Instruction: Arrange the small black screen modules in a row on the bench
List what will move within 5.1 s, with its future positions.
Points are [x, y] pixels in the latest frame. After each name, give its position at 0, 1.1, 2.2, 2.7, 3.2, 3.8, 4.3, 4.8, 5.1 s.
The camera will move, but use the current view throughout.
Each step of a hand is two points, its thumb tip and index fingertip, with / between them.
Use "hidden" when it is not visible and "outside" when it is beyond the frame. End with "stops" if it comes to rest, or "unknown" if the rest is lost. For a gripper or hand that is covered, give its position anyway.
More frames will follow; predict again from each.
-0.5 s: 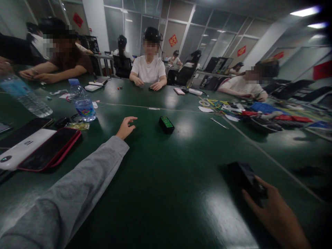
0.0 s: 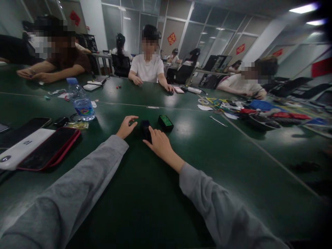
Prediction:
black plastic module cover: [146, 130] [145, 120] stops
left hand: [137, 123]/[138, 118] [144, 130]/[143, 126] stops
right hand: [144, 140]/[150, 127] [167, 128]/[166, 124] [164, 128]/[164, 124] [163, 128]/[165, 122] [162, 129]/[166, 120] stops

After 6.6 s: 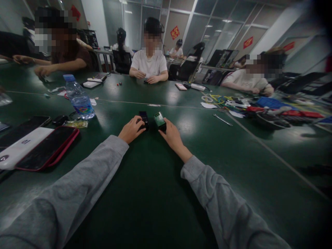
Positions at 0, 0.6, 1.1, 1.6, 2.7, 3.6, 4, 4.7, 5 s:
black plastic module cover: [144, 120] [144, 120] [144, 120] [144, 120] [144, 120] [144, 120] [144, 120] [136, 111] [132, 118]
black plastic module cover: [161, 126] [159, 124] [157, 121] [156, 121] [157, 119] [157, 120] [157, 120] [166, 113] [169, 118]
green circuit board with screen: [160, 120] [156, 121] [153, 123] hidden hidden hidden hidden [157, 120] [157, 120]
left hand: [145, 129]/[144, 125] [144, 129]/[144, 126] [144, 129]/[144, 125] [144, 129]/[144, 126] [144, 129]/[144, 125] [145, 129]/[144, 126] [144, 129]/[144, 125] [139, 124]/[137, 121] [135, 124]/[134, 121]
right hand: [161, 130]/[163, 119] [161, 131]/[159, 119] [158, 132]/[155, 122] [158, 131]/[155, 122] [159, 131]/[153, 126] [155, 126]/[160, 116] [155, 127]/[159, 117] [164, 122]/[171, 110] [167, 123]/[173, 114]

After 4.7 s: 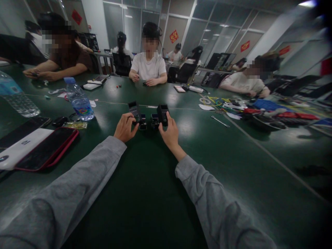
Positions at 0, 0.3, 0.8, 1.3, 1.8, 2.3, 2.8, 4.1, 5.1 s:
black plastic module cover: [134, 112] [131, 120] [133, 121] [133, 117] stops
left hand: [137, 125]/[136, 122] [133, 125]/[132, 122] [134, 126]/[132, 125] [138, 127]/[138, 122] [140, 130]/[142, 123] stops
right hand: [162, 124]/[168, 112] [165, 124]/[171, 115] [163, 124]/[165, 117] [155, 128]/[156, 123] stops

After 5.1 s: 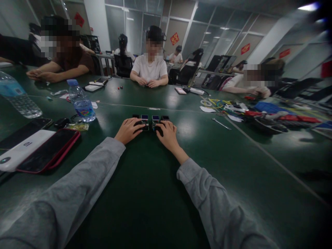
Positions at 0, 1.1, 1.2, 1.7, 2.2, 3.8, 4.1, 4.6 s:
black plastic module cover: [165, 120] [166, 122] [165, 122] [164, 123] [169, 123] [272, 181] [272, 185] [272, 185]
left hand: [141, 131]/[145, 125] [138, 131]/[144, 121] [138, 131]/[144, 121] [138, 130]/[144, 122] [139, 130]/[143, 122] [133, 124]/[136, 118] [136, 124]/[134, 124] [135, 121]/[133, 124]
right hand: [158, 131]/[157, 125] [165, 129]/[165, 121] [165, 129]/[166, 121] [163, 130]/[165, 122] [169, 125]/[174, 121] [259, 176]/[279, 162] [168, 145]/[170, 131] [161, 133]/[163, 129]

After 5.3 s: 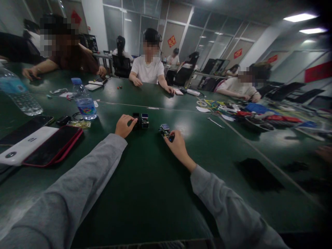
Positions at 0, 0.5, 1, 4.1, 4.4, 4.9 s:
black plastic module cover: [258, 174] [258, 174] [258, 174] [243, 157] [163, 135] [157, 125]
green circuit board with screen: [167, 131] [157, 124] [157, 126] [247, 154] [165, 133] [158, 122]
left hand: [136, 120]/[135, 122] [136, 120]/[135, 122] [134, 118]/[133, 120] [133, 117]/[133, 120] [136, 120]/[135, 122] [142, 128]/[142, 123]
right hand: [166, 137]/[170, 135] [160, 126]/[162, 126] [162, 125]/[161, 122] [242, 158]/[252, 145] [164, 137]/[165, 127] [158, 129]/[161, 119]

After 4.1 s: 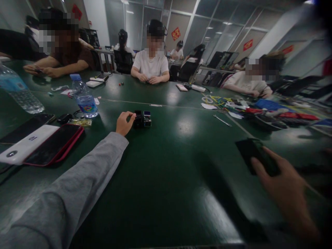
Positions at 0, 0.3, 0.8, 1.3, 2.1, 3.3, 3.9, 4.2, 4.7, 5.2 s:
black plastic module cover: [254, 159] [166, 134] [160, 123] [161, 121] stops
green circuit board with screen: [259, 156] [168, 132] [161, 120] [162, 117] stops
left hand: [135, 115]/[135, 118] [138, 118]/[137, 120] [144, 126]/[144, 121] [147, 130]/[152, 123] [144, 128]/[144, 116] [143, 128]/[141, 115] [143, 128]/[142, 115] [143, 128]/[142, 116] [145, 128]/[144, 117] [144, 124]/[145, 120]
right hand: [253, 161]/[265, 147] [167, 136]/[168, 126] [161, 127]/[164, 117] [161, 126]/[165, 117] [153, 132]/[148, 121] stops

